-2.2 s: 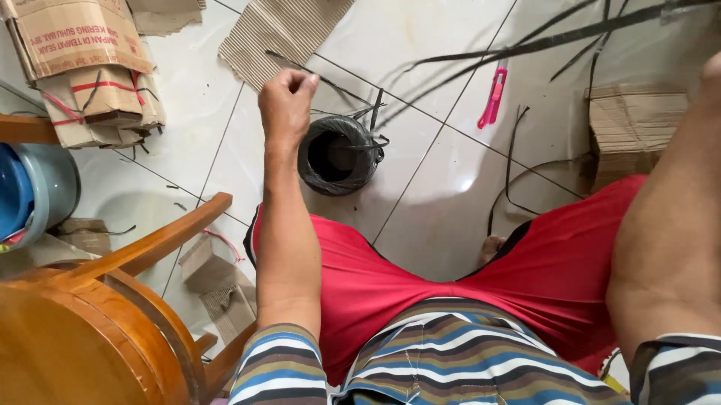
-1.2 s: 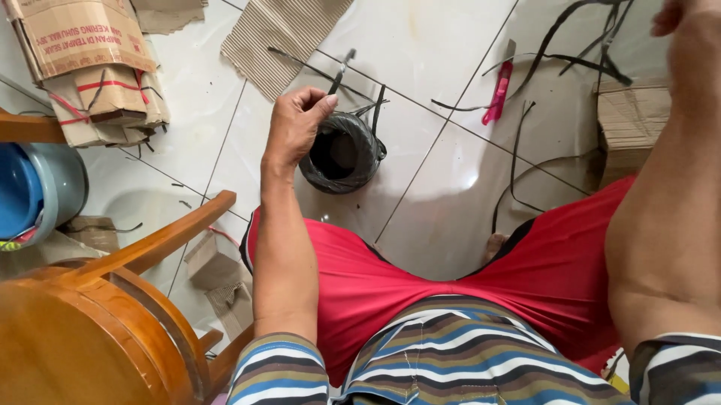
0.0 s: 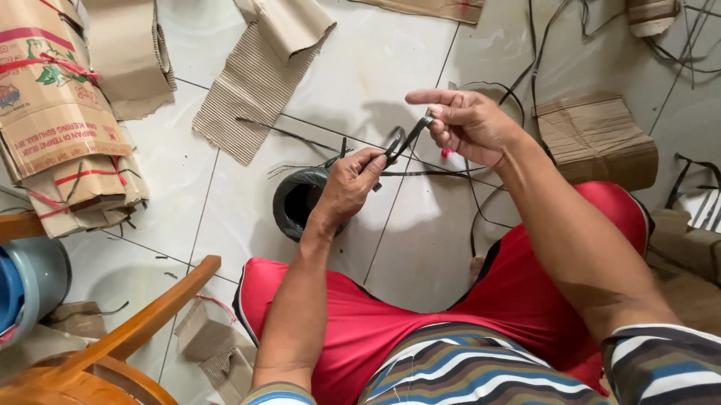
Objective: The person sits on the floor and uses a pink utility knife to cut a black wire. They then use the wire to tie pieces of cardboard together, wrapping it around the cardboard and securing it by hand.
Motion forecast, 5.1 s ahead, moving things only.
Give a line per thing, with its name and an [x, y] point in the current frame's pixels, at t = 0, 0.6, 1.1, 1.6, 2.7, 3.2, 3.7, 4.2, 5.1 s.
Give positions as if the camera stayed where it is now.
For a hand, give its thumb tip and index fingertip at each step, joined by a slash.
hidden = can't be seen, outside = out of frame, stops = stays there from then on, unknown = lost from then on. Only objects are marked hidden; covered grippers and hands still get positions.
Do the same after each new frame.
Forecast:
bunch of black twine strands: [408, 137] [400, 127] [376, 167] [387, 157] [433, 98] [351, 112] [323, 176] [368, 144] [437, 87]
left hand: [383, 156]/[393, 160] [388, 154]/[395, 165] [353, 130]/[372, 132] [381, 146]/[390, 139] [291, 143]/[299, 162] [263, 130]/[275, 142] [261, 131]/[275, 140] [314, 126]/[291, 103] [294, 149]/[293, 172]
right hand: [433, 112]/[415, 100] [394, 125]/[372, 133] [375, 172]/[372, 200] [380, 155]/[382, 175] [629, 6]/[626, 18] [428, 127]/[412, 114] [367, 203]/[369, 208] [403, 160]/[403, 171] outside

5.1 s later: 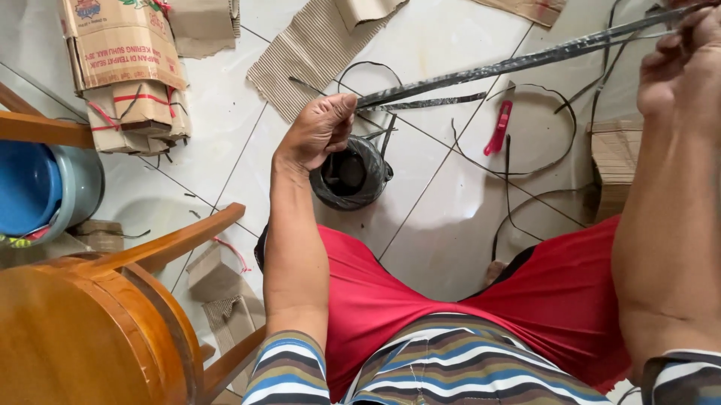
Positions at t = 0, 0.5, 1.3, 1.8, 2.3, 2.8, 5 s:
bunch of black twine strands: [507, 65] [494, 64] [344, 67] [359, 134] [362, 140] [367, 142] [352, 46]
left hand: [353, 97]/[345, 121] [319, 81]/[321, 106] [306, 71]/[320, 94] [301, 80]/[316, 99] [308, 88]/[325, 107] [295, 89]/[314, 105] [262, 79]/[280, 100]
right hand: [707, 1]/[697, 5] [696, 18]/[695, 21] [411, 135]/[403, 104] [408, 135]/[388, 162] [384, 157]/[369, 178] [399, 154]/[394, 166] [655, 26]/[693, 19]

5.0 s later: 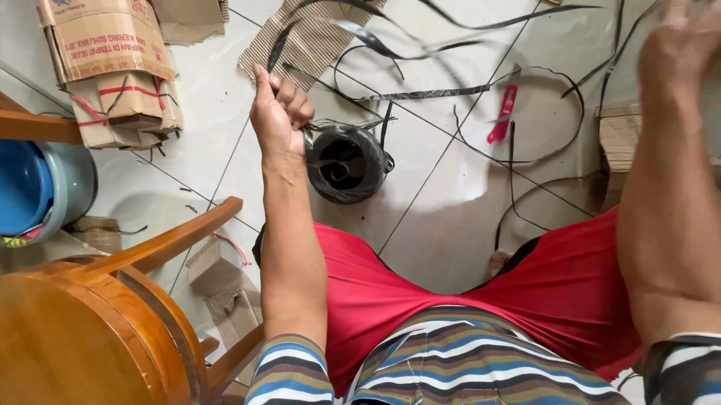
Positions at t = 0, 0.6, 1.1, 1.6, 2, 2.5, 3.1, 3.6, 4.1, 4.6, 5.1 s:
bunch of black twine strands: [349, 25] [349, 76] [392, 110] [448, 96] [465, 85] [506, 65] [351, 32] [348, 131] [343, 128] [335, 132] [363, 145]
left hand: [254, 64]/[274, 86] [286, 74]/[311, 89] [344, 102]/[358, 104] [459, 116]/[464, 151] [451, 111]/[428, 135] [417, 111]/[393, 136] [333, 55]/[349, 86] [256, 79]/[285, 93] [264, 102]/[280, 103] [440, 124]/[433, 139] [455, 142]/[456, 162]
right hand: outside [392, 146]/[384, 159] [417, 110]/[407, 110] [457, 77]/[444, 85] [487, 67]/[480, 76] [610, 13]/[620, 11] [426, 103]/[417, 73] [395, 140]/[392, 169] [429, 137]/[429, 158] [437, 123]/[437, 146] [454, 88]/[450, 123]

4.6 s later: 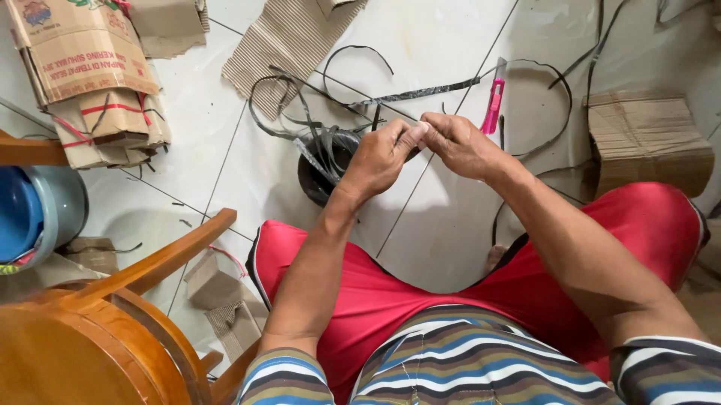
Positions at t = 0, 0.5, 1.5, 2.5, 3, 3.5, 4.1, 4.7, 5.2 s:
pink utility knife: [493, 102] [493, 102] [491, 96] [465, 104] [468, 95] [551, 35] [491, 71] [565, 27] [450, 85]
bunch of black twine strands: [321, 141] [350, 151] [376, 128] [373, 103] [384, 119] [379, 95] [407, 102] [353, 74] [390, 102]
left hand: [424, 126]/[418, 142] [441, 143]/[443, 162] [417, 124]/[419, 150] [388, 107]/[394, 138] [416, 120]/[415, 148] [382, 109]/[388, 134] [410, 103]/[418, 134] [351, 81]/[363, 103] [375, 76]/[399, 94]
right hand: [421, 126]/[423, 148] [435, 90]/[434, 125] [491, 98]/[512, 94] [473, 115]/[477, 120] [460, 111]/[469, 113] [543, 48]/[551, 62] [473, 102]/[483, 95] [509, 58]/[513, 76] [408, 126]/[414, 150]

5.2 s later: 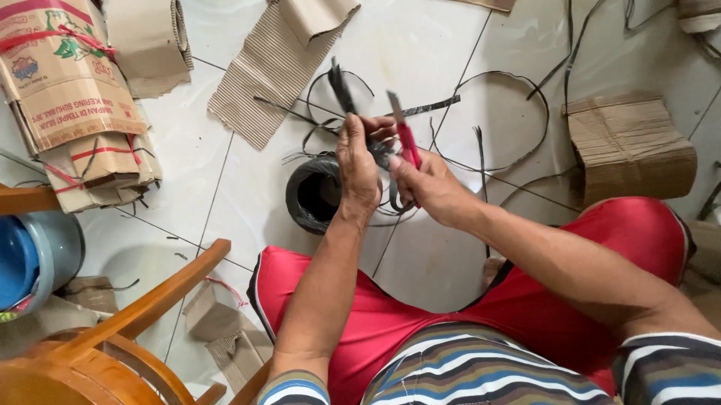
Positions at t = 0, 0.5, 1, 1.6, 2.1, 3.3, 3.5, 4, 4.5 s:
pink utility knife: [406, 137] [482, 82] [527, 47] [405, 151] [410, 129] [384, 189] [398, 176] [399, 160] [399, 166]
bunch of black twine strands: [366, 135] [428, 148] [381, 87] [267, 168] [282, 158] [283, 171] [292, 171] stops
left hand: [349, 111]/[375, 127] [373, 158]/[373, 163] [308, 119]/[313, 159] [204, 140]/[238, 157] [247, 134]/[281, 160] [214, 159]/[252, 172] [222, 159]/[257, 175] [233, 156]/[271, 172] [217, 157]/[255, 172]
right hand: [386, 156]/[395, 178] [462, 76]/[464, 103] [516, 27]/[493, 49] [406, 163]/[419, 160] [409, 138]/[422, 142] [382, 177]/[373, 194] [398, 167]/[388, 179] [392, 167]/[396, 169] [394, 170]/[394, 171]

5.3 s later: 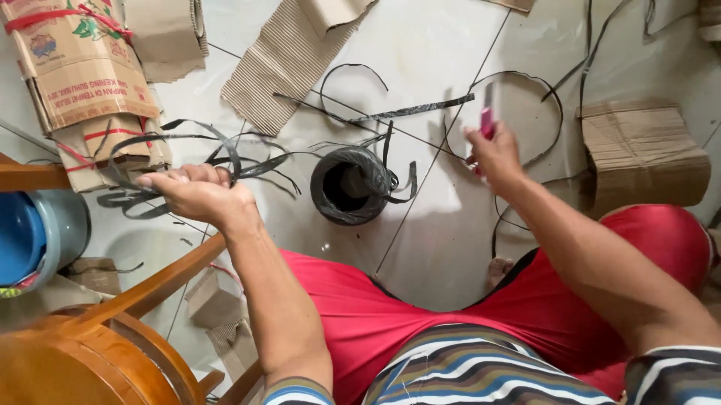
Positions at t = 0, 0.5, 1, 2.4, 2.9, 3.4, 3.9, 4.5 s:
pink utility knife: [486, 126] [350, 187] [474, 109] [517, 116] stops
roll of black plastic twine: [349, 186] [300, 199] [247, 206] stops
bunch of black twine strands: [203, 166] [235, 168] [351, 124] [398, 103] stops
single black twine strand: hidden hidden hidden [421, 117] outside hidden hidden hidden
left hand: [144, 175]/[185, 184] [170, 152]/[208, 176] [370, 129]/[373, 151] [423, 146]/[415, 145] outside/[697, 243] unknown
right hand: [471, 129]/[481, 132] [341, 192]/[344, 195] [469, 117]/[480, 109] [415, 97]/[414, 101] outside unknown

